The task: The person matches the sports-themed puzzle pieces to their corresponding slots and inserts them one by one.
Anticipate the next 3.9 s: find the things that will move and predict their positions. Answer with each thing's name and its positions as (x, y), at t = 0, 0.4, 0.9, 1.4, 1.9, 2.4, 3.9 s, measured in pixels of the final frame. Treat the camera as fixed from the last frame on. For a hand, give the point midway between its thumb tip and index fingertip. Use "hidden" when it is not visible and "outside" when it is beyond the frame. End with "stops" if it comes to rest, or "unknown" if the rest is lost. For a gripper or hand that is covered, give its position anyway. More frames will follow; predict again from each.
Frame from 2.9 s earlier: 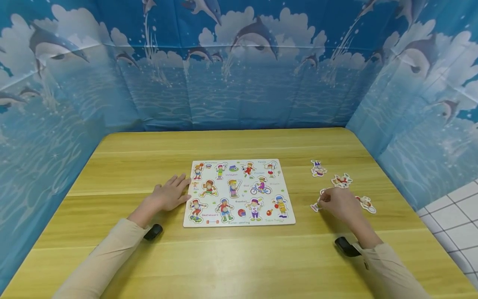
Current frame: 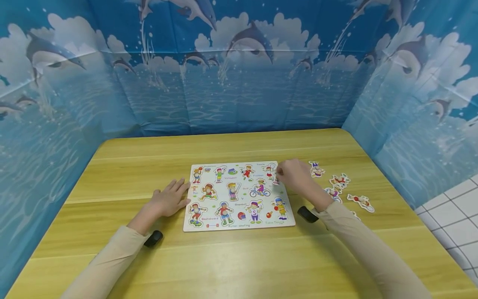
badminton player puzzle piece in green shirt: (279, 176) (267, 174) (256, 170) (248, 170) (243, 171) (235, 170) (219, 174)
right hand: (289, 175) (279, 171) (269, 164) (261, 164) (254, 165) (247, 165) (228, 170)

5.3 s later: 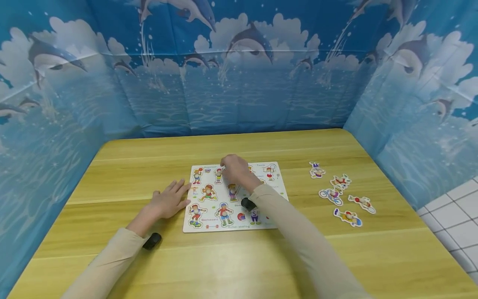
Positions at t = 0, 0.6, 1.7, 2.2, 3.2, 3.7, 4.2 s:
right hand: (228, 169) (239, 163) (270, 161) (285, 162) (306, 163) (318, 164) (324, 165)

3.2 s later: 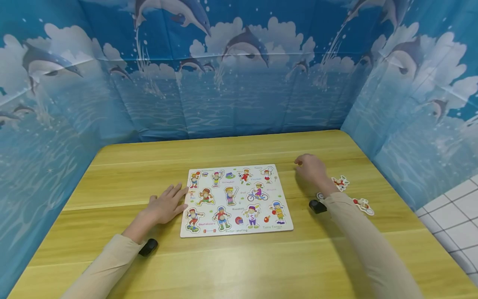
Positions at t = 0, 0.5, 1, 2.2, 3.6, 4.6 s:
baseball player puzzle piece in purple and white: (313, 173) (313, 173) (315, 173) (312, 176) (305, 175) (280, 183)
right hand: (303, 165) (315, 166) (322, 167) (320, 174) (316, 175) (291, 183)

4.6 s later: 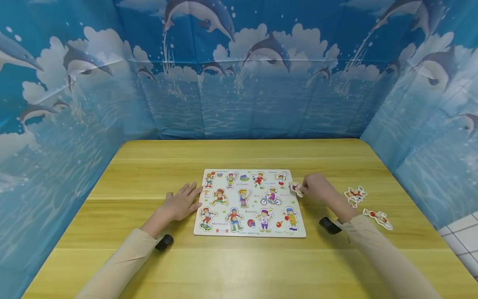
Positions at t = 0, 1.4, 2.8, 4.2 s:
baseball player puzzle piece in purple and white: (299, 190) (272, 216) (266, 220) (263, 221)
right hand: (309, 190) (284, 219) (277, 224) (271, 222)

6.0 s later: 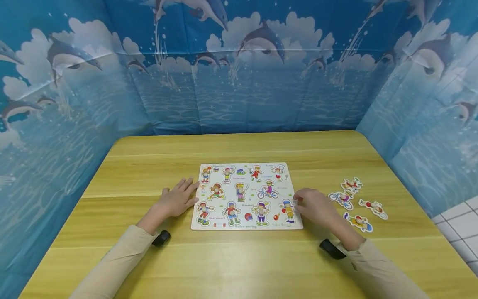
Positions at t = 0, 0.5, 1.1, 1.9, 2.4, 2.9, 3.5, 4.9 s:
cyclist puzzle piece: (342, 199) (342, 199) (342, 199) (342, 199) (342, 199) (341, 199) (340, 198) (302, 188)
right hand: (302, 204) (310, 199) (324, 198) (344, 191) (350, 198) (350, 202) (348, 201) (309, 189)

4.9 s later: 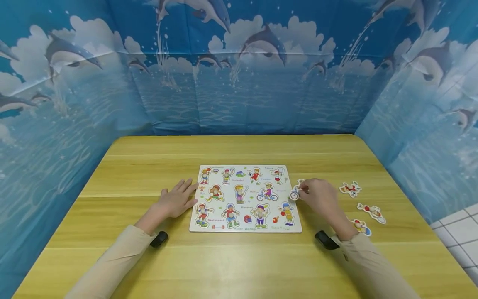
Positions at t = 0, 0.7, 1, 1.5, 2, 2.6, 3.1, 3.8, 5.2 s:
cyclist puzzle piece: (301, 191) (285, 191) (278, 193) (270, 194) stops
right hand: (308, 191) (292, 190) (285, 192) (276, 192) (277, 195) (277, 194) (275, 194) (275, 190) (312, 184)

